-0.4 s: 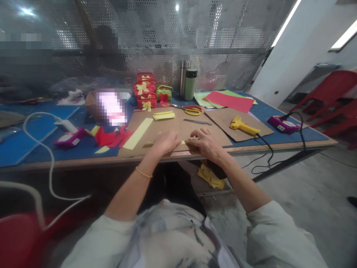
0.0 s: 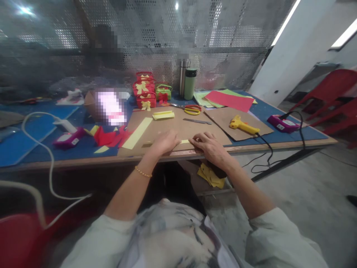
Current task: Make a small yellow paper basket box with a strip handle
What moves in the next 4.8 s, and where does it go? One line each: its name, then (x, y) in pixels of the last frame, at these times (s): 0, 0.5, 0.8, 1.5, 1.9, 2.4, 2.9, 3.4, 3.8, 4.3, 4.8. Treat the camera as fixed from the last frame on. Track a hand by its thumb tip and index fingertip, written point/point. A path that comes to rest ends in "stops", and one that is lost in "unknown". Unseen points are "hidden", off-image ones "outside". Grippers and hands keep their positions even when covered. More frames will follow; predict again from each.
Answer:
left hand: (178, 140)/(176, 144) (178, 140)/(176, 144) (178, 141)/(176, 144) (175, 141)/(175, 145) (164, 143)/(163, 147) (162, 142)/(161, 147) (163, 142)/(161, 144) (163, 143)/(161, 145) (160, 144)/(160, 146) (153, 144)/(152, 147) (153, 145)/(149, 149)
right hand: (193, 148)/(187, 143) (192, 148)/(189, 145) (192, 147)/(192, 147) (186, 150)/(179, 147) (184, 150)/(179, 148) (183, 149)/(177, 147) (183, 149)/(179, 148) (179, 149)/(176, 149) stops

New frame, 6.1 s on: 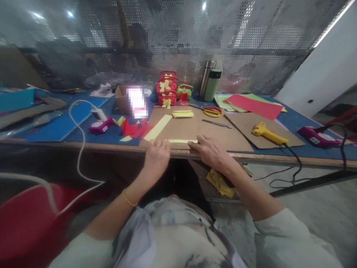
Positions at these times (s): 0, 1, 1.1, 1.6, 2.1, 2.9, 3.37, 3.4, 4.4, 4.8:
left hand: (163, 149)/(167, 143) (169, 153)/(176, 141) (169, 152)/(176, 142) (170, 151)/(172, 143) (170, 153)/(180, 141) (172, 153)/(182, 140) (171, 153)/(179, 140) stops
right hand: (198, 149)/(190, 145) (196, 149)/(189, 146) (197, 149)/(189, 146) (197, 149)/(189, 146) (195, 150)/(189, 145) (196, 149)/(189, 146) (198, 148)/(190, 146) (198, 148)/(190, 146) (221, 143)/(210, 142) (199, 152)/(196, 142)

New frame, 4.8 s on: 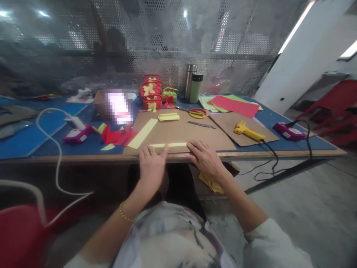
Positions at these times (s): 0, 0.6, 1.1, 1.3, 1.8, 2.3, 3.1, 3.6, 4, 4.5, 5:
narrow folded yellow paper strip: (173, 144) (172, 145) (172, 147) (176, 147) (163, 142) (168, 135) (174, 136) stops
yellow hot glue gun: (248, 132) (248, 132) (248, 132) (248, 132) (248, 132) (248, 132) (245, 131) (226, 131) (215, 134) (213, 134) (212, 134)
left hand: (159, 159)/(165, 145) (158, 160)/(157, 146) (161, 162)/(157, 145) (169, 158)/(163, 142) (171, 144)/(165, 132) (184, 135)/(184, 121) (181, 135)/(181, 136) stops
right hand: (187, 156)/(183, 146) (186, 158)/(184, 146) (187, 157)/(185, 148) (193, 158)/(188, 155) (174, 166)/(169, 162) (235, 138)/(229, 134) (241, 132)/(245, 133) (229, 135)/(221, 141) (215, 137)/(214, 145) (213, 136)/(213, 144) (212, 136)/(213, 144)

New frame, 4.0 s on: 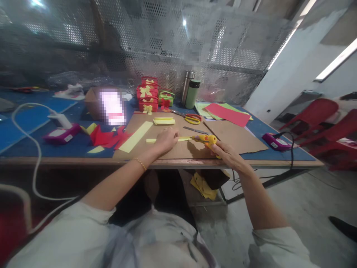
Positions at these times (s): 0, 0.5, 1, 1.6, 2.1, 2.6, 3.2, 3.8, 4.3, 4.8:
yellow hot glue gun: (210, 141) (207, 141) (207, 141) (204, 144) (203, 143) (197, 144) (188, 147) (186, 151) (178, 148) (176, 145)
left hand: (175, 138)/(177, 141) (175, 138)/(177, 140) (175, 138)/(177, 140) (176, 138)/(178, 140) (176, 138)/(178, 141) (153, 141)/(156, 144) (154, 142)/(156, 144) (155, 141)/(156, 144) (153, 142)/(156, 144) (150, 142)/(154, 145)
right hand: (210, 144)/(208, 152) (208, 143)/(207, 150) (207, 143)/(207, 151) (205, 147)/(209, 155) (204, 147)/(211, 156) (197, 147)/(205, 155) (191, 150)/(193, 155) (190, 154)/(193, 158) (181, 152)/(185, 158) (178, 148)/(184, 155)

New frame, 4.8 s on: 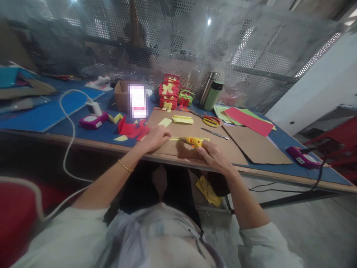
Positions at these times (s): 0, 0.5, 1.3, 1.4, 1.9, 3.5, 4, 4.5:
yellow hot glue gun: (195, 143) (190, 141) (185, 140) (184, 140) (184, 140) (262, 147) stops
left hand: (167, 137)/(170, 140) (165, 136)/(170, 137) (161, 135)/(170, 132) (161, 134)/(170, 132) (162, 133)/(170, 130) (163, 135)/(174, 135) (163, 139)/(176, 138) (163, 141)/(176, 140)
right hand: (197, 146)/(200, 155) (191, 145)/(194, 153) (186, 143)/(190, 152) (185, 143)/(190, 152) (185, 143)/(191, 152) (261, 149)/(263, 154) (222, 143)/(214, 137) (204, 142)/(194, 143)

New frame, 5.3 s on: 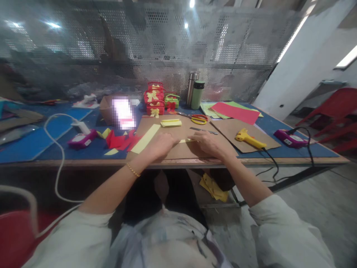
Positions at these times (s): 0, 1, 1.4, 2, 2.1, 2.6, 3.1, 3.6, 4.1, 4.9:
small yellow paper box: (171, 123) (171, 123) (171, 123) (171, 123) (171, 123) (171, 123) (171, 122) (171, 122) (184, 125) (181, 112)
left hand: (169, 143)/(178, 143) (177, 146)/(191, 142) (166, 137)/(170, 138) (165, 143)/(172, 147) (164, 141)/(171, 145) (159, 143)/(161, 146) unknown
right hand: (197, 140)/(186, 141) (197, 138)/(189, 139) (196, 141)/(188, 142) (182, 143)/(173, 145) (183, 144)/(173, 145) (177, 141)/(171, 143) (182, 139)/(179, 142) (191, 129)/(186, 130) (186, 128)/(183, 128) (184, 118)/(184, 115)

